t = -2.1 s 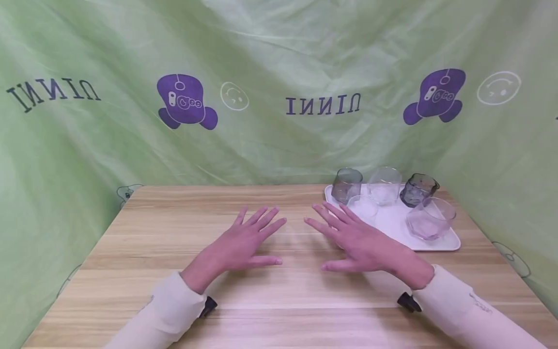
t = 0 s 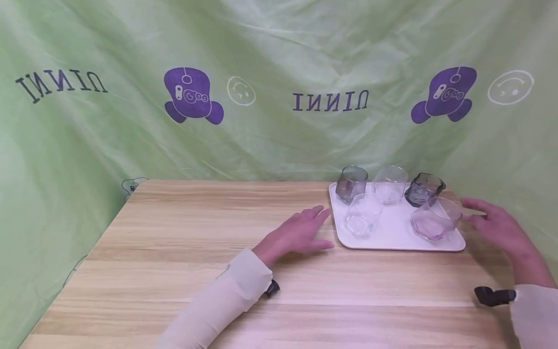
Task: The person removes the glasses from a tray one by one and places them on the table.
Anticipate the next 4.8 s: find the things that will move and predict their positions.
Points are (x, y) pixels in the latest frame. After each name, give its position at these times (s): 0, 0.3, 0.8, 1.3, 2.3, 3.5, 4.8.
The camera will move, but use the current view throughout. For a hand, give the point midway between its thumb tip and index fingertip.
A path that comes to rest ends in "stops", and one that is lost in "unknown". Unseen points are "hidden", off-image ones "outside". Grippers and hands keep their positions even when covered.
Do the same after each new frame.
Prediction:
white rectangular tray: (396, 215) (396, 215) (396, 215) (395, 215) (392, 215) (349, 215) (332, 214)
clear faceted glass: (363, 215) (363, 215) (363, 215) (362, 215) (361, 214) (316, 215) (297, 214)
smoky green faceted glass: (351, 184) (351, 184) (351, 184) (352, 183) (349, 184) (309, 184) (293, 183)
pink faceted glass: (435, 219) (435, 219) (435, 219) (435, 219) (431, 219) (385, 218) (366, 216)
right hand: (469, 208) (459, 218) (457, 219) (457, 219) (453, 220) (407, 221) (385, 227)

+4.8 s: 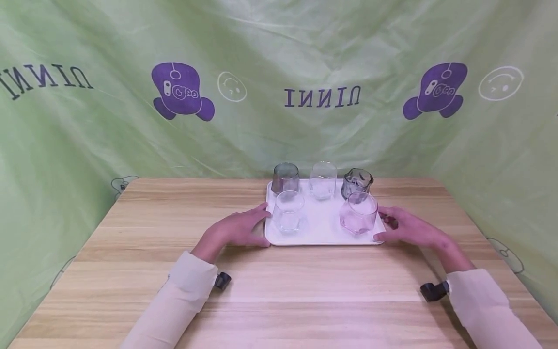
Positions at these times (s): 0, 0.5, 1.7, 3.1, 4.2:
clear faceted glass: (289, 212) (289, 212) (289, 212) (285, 212) (249, 200)
left hand: (271, 231) (272, 230) (288, 210) (287, 210) (248, 197)

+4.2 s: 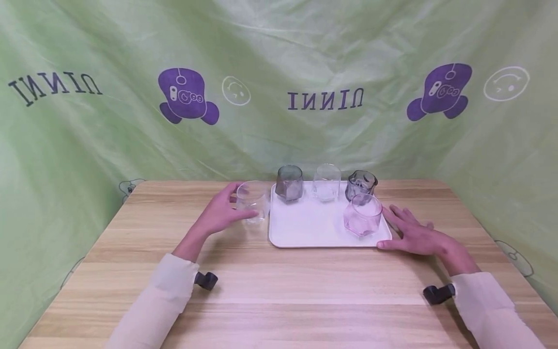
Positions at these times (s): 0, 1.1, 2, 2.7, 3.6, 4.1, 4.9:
clear faceted glass: (253, 202) (199, 190) (179, 188) stops
left hand: (252, 199) (195, 184) (172, 181) (170, 181) (170, 171) (223, 170) (273, 185)

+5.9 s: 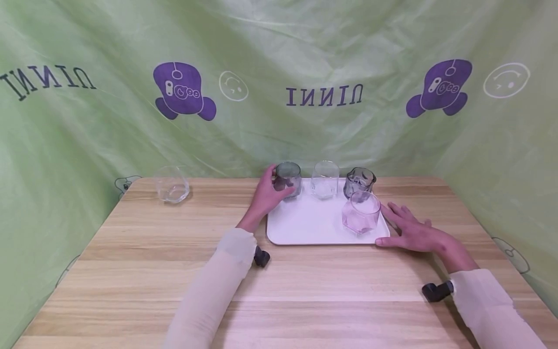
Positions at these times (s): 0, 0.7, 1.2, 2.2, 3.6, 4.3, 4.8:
smoky green faceted glass: (288, 180) (288, 180) (288, 180) (275, 179) (218, 182) (209, 182) (208, 182)
left hand: (286, 176) (288, 177) (288, 177) (274, 176) (218, 181) (205, 181) (205, 180)

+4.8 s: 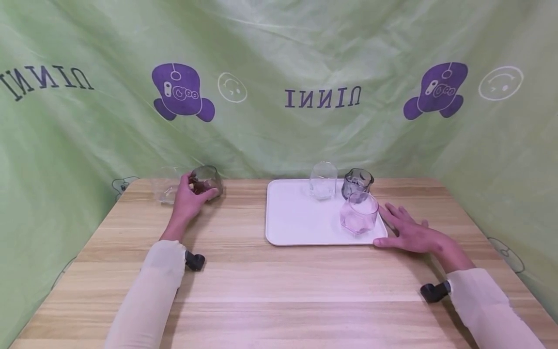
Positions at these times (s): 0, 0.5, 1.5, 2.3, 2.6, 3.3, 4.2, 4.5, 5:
left hand: (203, 181) (203, 180) (204, 174) (250, 176) (279, 189) (333, 213) (361, 210) stops

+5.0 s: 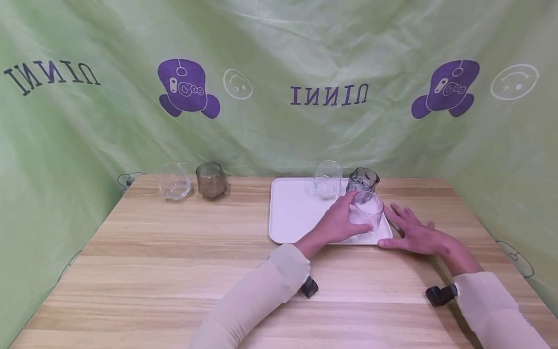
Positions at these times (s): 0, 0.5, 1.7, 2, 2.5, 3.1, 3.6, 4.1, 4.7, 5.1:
pink faceted glass: (365, 212) (364, 213) (319, 197) (300, 190) (276, 183) (260, 178) (256, 178) stops
left hand: (368, 210) (366, 210) (321, 196) (302, 187) (277, 178) (260, 172) (255, 173) stops

